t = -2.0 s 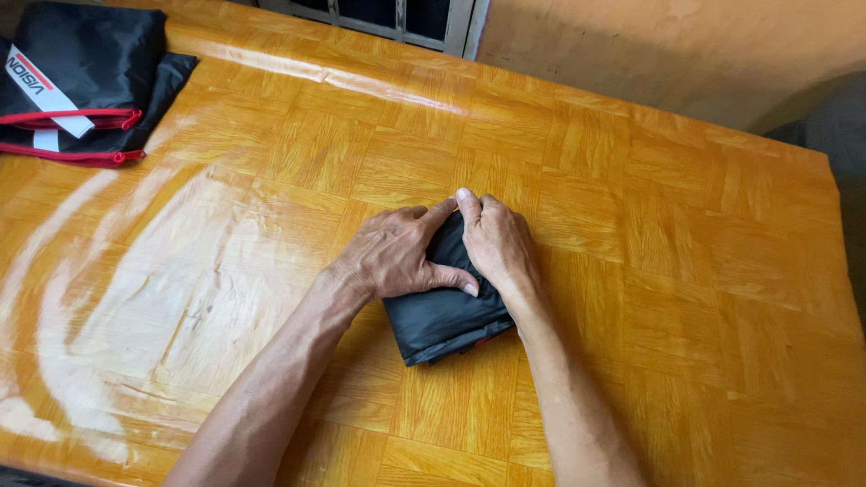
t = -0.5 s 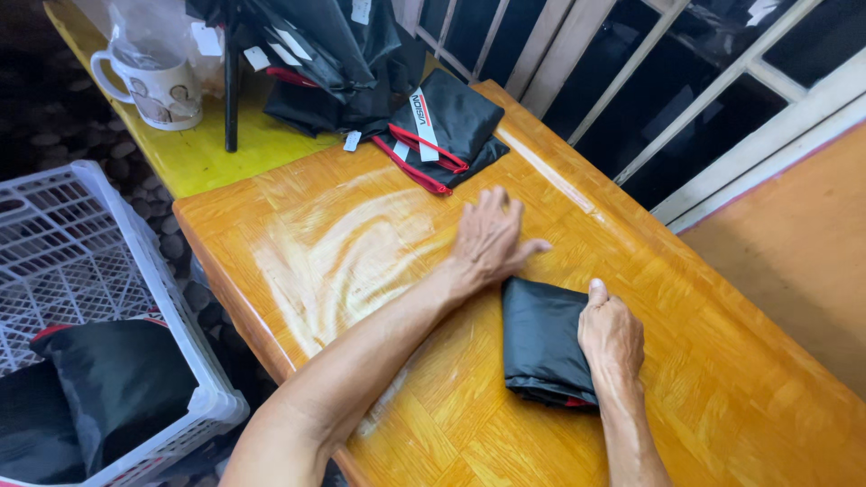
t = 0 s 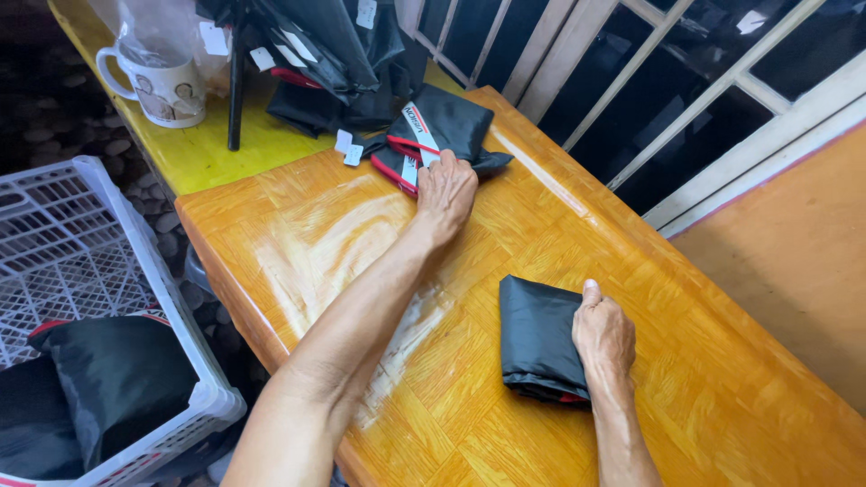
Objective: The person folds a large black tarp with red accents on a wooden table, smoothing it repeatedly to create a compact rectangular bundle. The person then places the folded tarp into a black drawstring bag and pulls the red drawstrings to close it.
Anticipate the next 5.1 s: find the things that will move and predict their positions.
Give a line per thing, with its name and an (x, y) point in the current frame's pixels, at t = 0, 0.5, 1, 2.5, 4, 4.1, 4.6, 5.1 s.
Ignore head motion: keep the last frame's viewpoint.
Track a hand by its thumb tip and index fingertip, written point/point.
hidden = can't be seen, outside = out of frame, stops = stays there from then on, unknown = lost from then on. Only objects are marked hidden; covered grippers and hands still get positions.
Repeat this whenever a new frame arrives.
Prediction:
folded black tarp: (548, 338) (547, 371) outside outside outside outside outside outside
black VISION pouch with red zipper: (440, 165) (483, 246) (476, 229) (727, 427) (830, 417) (828, 413) outside outside
black VISION pouch with red zipper: (444, 127) (440, 167) (392, 159) stops
left hand: (459, 175)/(458, 176) (528, 257)/(542, 233) (522, 226)/(532, 215) outside/(757, 475) (804, 471)/(830, 485) (822, 476)/outside outside outside
right hand: (595, 284)/(593, 303) (593, 307)/(588, 325) (667, 427)/(655, 453) outside outside outside outside outside

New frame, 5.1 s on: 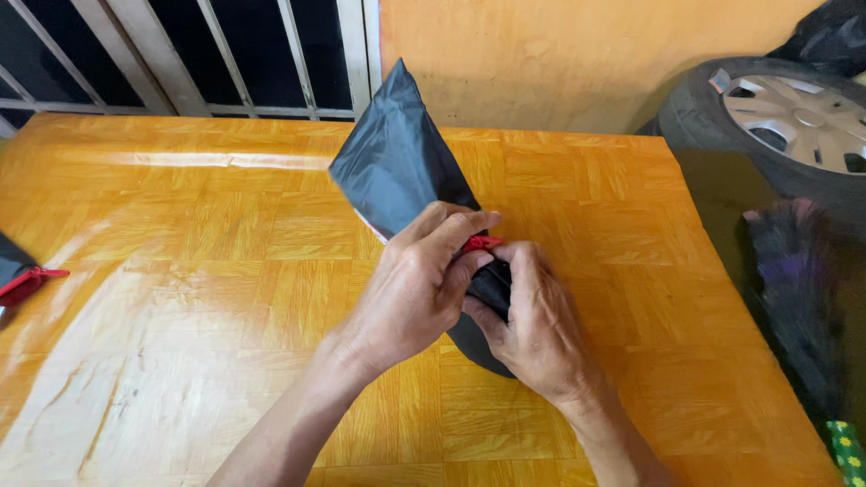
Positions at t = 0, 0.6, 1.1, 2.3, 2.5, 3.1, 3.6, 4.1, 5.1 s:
folded black tarp: (490, 314) (494, 317) (496, 332) (462, 323) (458, 336) (458, 342) hidden hidden hidden
black VISION pouch with red zipper: (403, 169) (443, 170) (444, 178) (466, 211) (463, 232) (469, 267) (458, 281) (464, 286) (446, 253)
left hand: (479, 251)/(498, 217) (494, 272)/(485, 234) (498, 285)/(515, 258) (466, 306)/(432, 247) (466, 322)/(431, 260) (464, 320)/(432, 245) (449, 339)/(435, 265) (459, 322)/(430, 260) (442, 301)/(400, 254)
right hand: (463, 299)/(492, 259) (457, 299)/(501, 264) (473, 288)/(505, 279) (483, 298)/(491, 272) (478, 312)/(485, 284) (480, 304)/(493, 272) (476, 326)/(486, 292) (471, 311)/(492, 262) (456, 311)/(492, 259)

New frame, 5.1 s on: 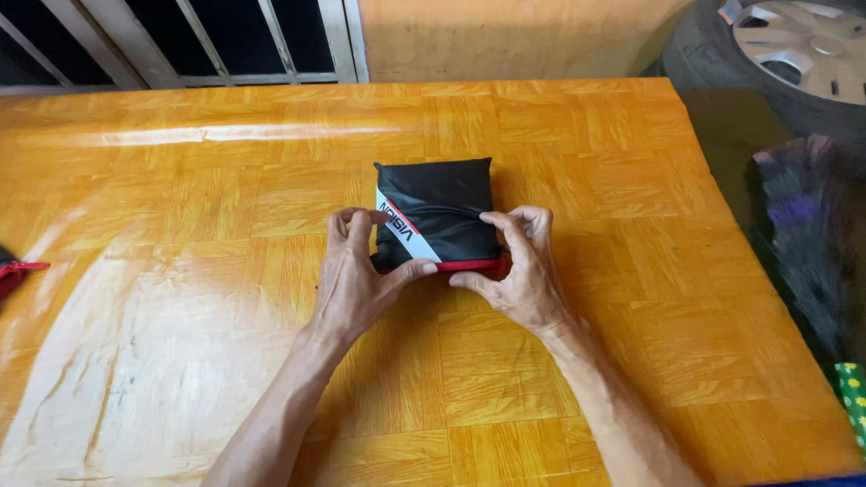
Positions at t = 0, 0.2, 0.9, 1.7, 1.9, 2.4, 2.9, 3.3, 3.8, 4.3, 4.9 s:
black VISION pouch with red zipper: (436, 216) (437, 217) (464, 230) (464, 227) (460, 200) (449, 259) (444, 262) (452, 263) (451, 262) (457, 255) (462, 250)
left hand: (433, 267)/(387, 220) (401, 276)/(393, 241) (406, 281)/(396, 283) (430, 281)/(411, 278) (448, 256)/(412, 231) (466, 307)/(434, 230) (460, 296)/(440, 234) (449, 268)/(431, 220) (425, 258)/(402, 211) (429, 306)/(399, 246) (448, 290)/(421, 268)
right hand: (450, 276)/(485, 219) (478, 264)/(484, 241) (486, 253)/(518, 229) (426, 201)/(444, 158) (475, 150)/(468, 135) (431, 214)/(445, 179) (431, 228)/(445, 190) (467, 228)/(468, 183) (467, 237)/(469, 187) (400, 358)/(441, 351) (443, 333)/(438, 327)

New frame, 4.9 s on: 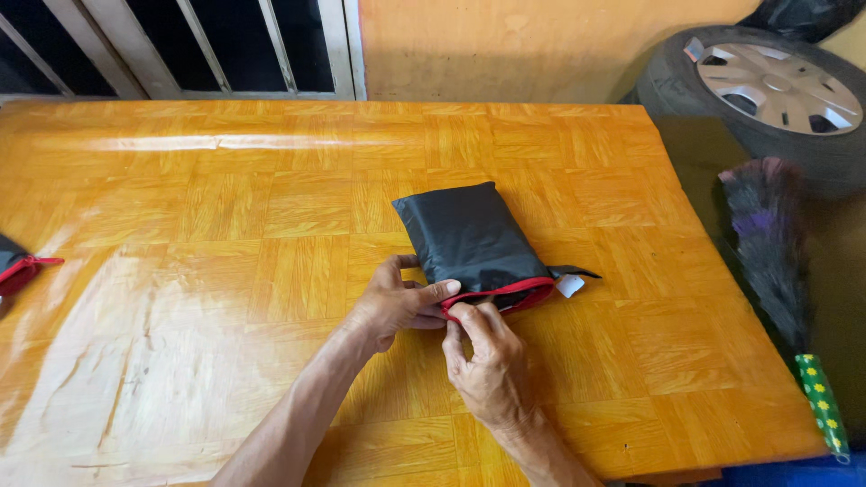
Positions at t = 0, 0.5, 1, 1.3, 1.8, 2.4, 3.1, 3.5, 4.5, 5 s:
left hand: (457, 283)/(429, 266) (453, 289)/(431, 265) (438, 298)/(415, 260) (428, 302)/(407, 265) (449, 348)/(473, 250) (453, 327)/(486, 268) (452, 323)/(485, 267) (452, 322)/(485, 267) (446, 315)/(445, 303) (439, 312)/(434, 306)
right hand: (453, 321)/(449, 314) (462, 321)/(455, 326) (477, 320)/(475, 326) (486, 314)/(490, 324) (485, 319)/(489, 333) (501, 332)/(495, 314) (502, 326)/(491, 310) (492, 339)/(486, 314) (452, 323)/(466, 318) (490, 326)/(493, 329)

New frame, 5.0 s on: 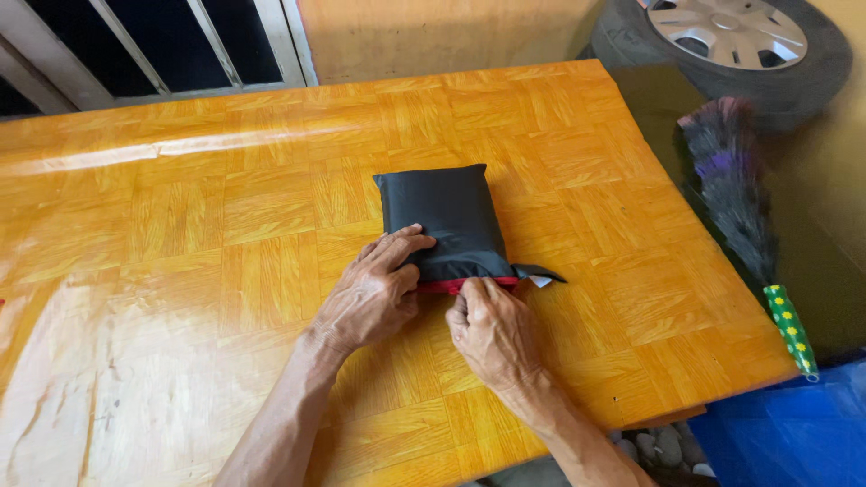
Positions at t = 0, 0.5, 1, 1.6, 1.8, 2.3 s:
black VISION pouch with red zipper: (441, 229) (451, 235) (438, 320) (430, 323) (434, 326) (450, 296)
left hand: (412, 296)/(406, 290) (419, 289)/(415, 286) (390, 219)/(346, 175) (441, 306)/(419, 251) (441, 298)/(417, 255) (408, 329)/(345, 290)
right hand: (464, 302)/(468, 305) (504, 316)/(531, 239) (465, 221)/(493, 203) (408, 305)/(414, 239) (411, 297)/(413, 242) (468, 300)/(502, 251)

